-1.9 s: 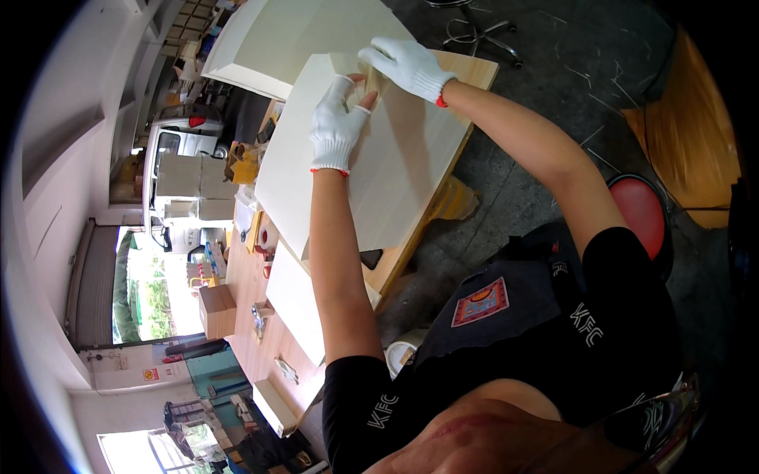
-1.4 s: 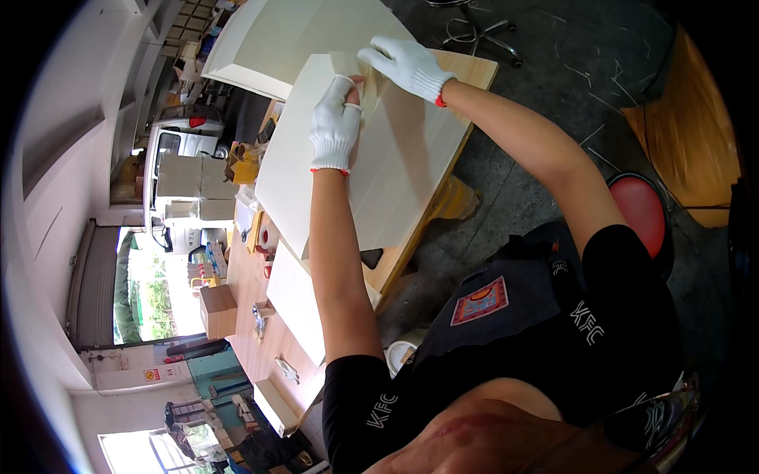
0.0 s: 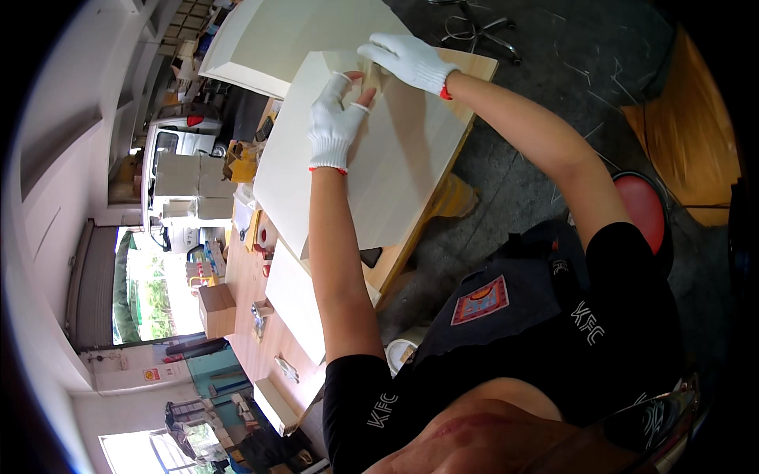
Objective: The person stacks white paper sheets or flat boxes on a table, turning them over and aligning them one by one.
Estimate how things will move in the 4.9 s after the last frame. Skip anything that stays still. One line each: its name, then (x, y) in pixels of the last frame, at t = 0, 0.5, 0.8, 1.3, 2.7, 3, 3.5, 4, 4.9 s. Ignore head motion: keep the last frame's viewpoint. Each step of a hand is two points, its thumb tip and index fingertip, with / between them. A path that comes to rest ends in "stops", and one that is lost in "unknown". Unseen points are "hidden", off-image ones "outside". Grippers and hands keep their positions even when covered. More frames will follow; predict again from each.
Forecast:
batch of white paper sheets: (302, 142) (302, 142) (303, 142) (300, 145) (219, 248) (219, 260) (258, 293) (316, 285) (315, 295)
left hand: (369, 92)/(357, 75) (367, 93)/(357, 75) (363, 93)/(357, 76) (362, 93)/(355, 74) (188, 298)/(183, 280) (198, 319)/(192, 302) (225, 338)/(196, 340) (312, 333)/(304, 326) (331, 350)/(318, 341)
right hand: (364, 51)/(376, 56) (365, 50)/(378, 56) (365, 52)/(379, 55) (368, 68)/(376, 50) (324, 246)/(297, 219) (324, 246)/(289, 217) (264, 295)/(245, 273) (330, 268)/(331, 249) (361, 295)/(360, 287)

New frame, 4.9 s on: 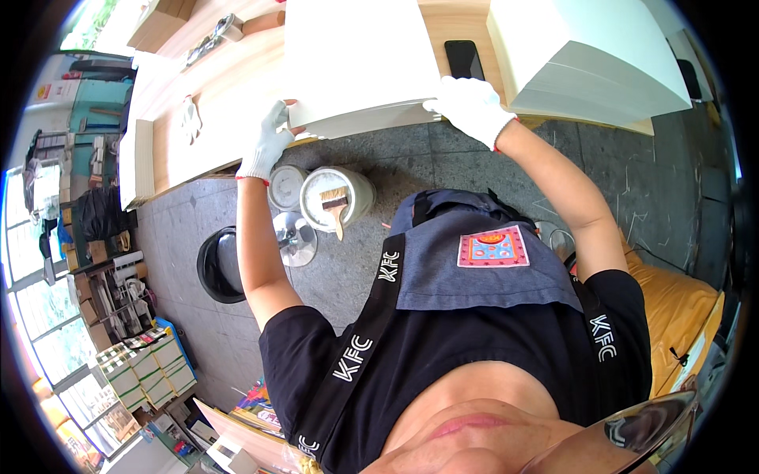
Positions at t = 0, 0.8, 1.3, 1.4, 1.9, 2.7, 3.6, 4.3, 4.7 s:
batch of white paper sheets: (356, 52) (358, 51) (357, 48) (356, 47) (375, 25) stops
batch of white paper sheets: hidden hidden hidden hidden hidden (618, 12) (629, 19) stops
left hand: (302, 128)/(295, 104) (301, 128)/(297, 104) (303, 129)/(297, 107) (301, 130)/(295, 107) (370, 49)/(370, 9) (651, 51)/(660, 53) (661, 65)/(669, 59) (661, 71)/(665, 65) (664, 69)/(671, 65)
right hand: (437, 105)/(437, 97) (437, 106)/(431, 100) (434, 111)/(426, 104) (432, 112)/(425, 103) (582, 71)/(596, 38) (683, 67)/(672, 75) (687, 77)/(674, 79) stops

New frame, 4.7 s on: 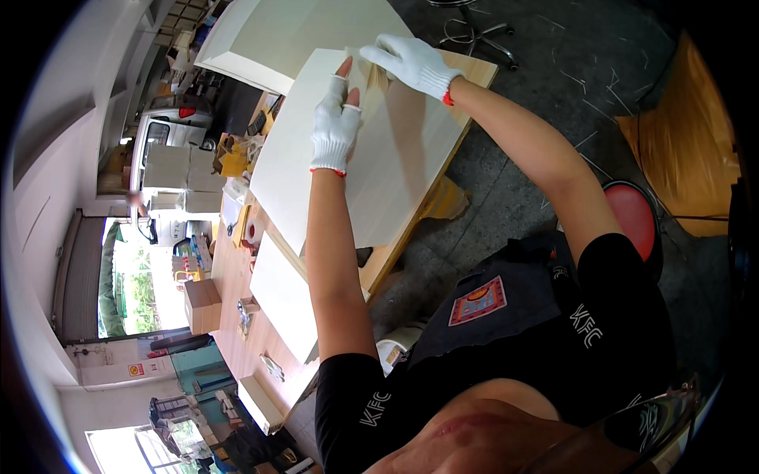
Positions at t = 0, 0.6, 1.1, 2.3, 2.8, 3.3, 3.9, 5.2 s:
right hand: (365, 53)/(385, 60) (367, 53)/(387, 61) (367, 50)/(389, 59) (368, 52)/(385, 57) (370, 51)/(385, 57) (369, 51)/(387, 58) (369, 68)/(384, 56) (370, 54)/(380, 57)

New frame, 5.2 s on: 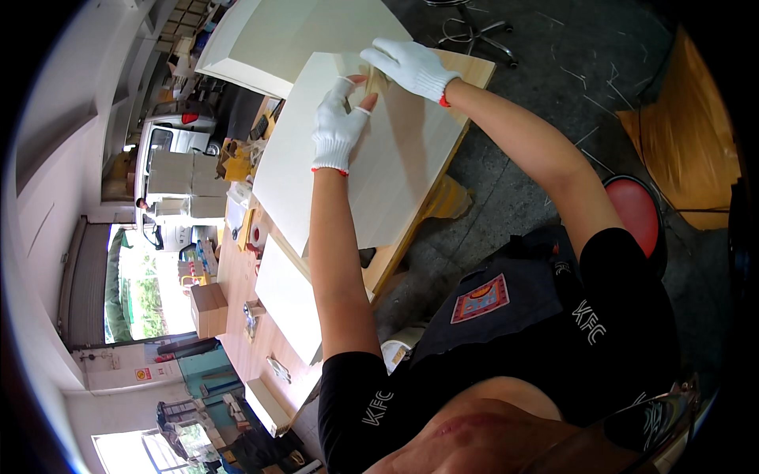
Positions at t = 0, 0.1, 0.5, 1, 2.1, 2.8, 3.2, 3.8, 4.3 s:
left hand: (371, 96)/(362, 79) (372, 96)/(362, 79) (364, 93)/(361, 79) (364, 90)/(361, 77) (368, 92)/(359, 74) (356, 91)/(360, 73) (360, 92)/(360, 77) (373, 97)/(362, 75) (373, 97)/(363, 80)
right hand: (368, 55)/(378, 58) (369, 54)/(379, 58) (370, 54)/(380, 57) (370, 54)/(383, 58) (370, 55)/(384, 60) (382, 63)/(402, 57) (366, 59)/(370, 55) (373, 52)/(376, 51) (372, 55)/(379, 57)

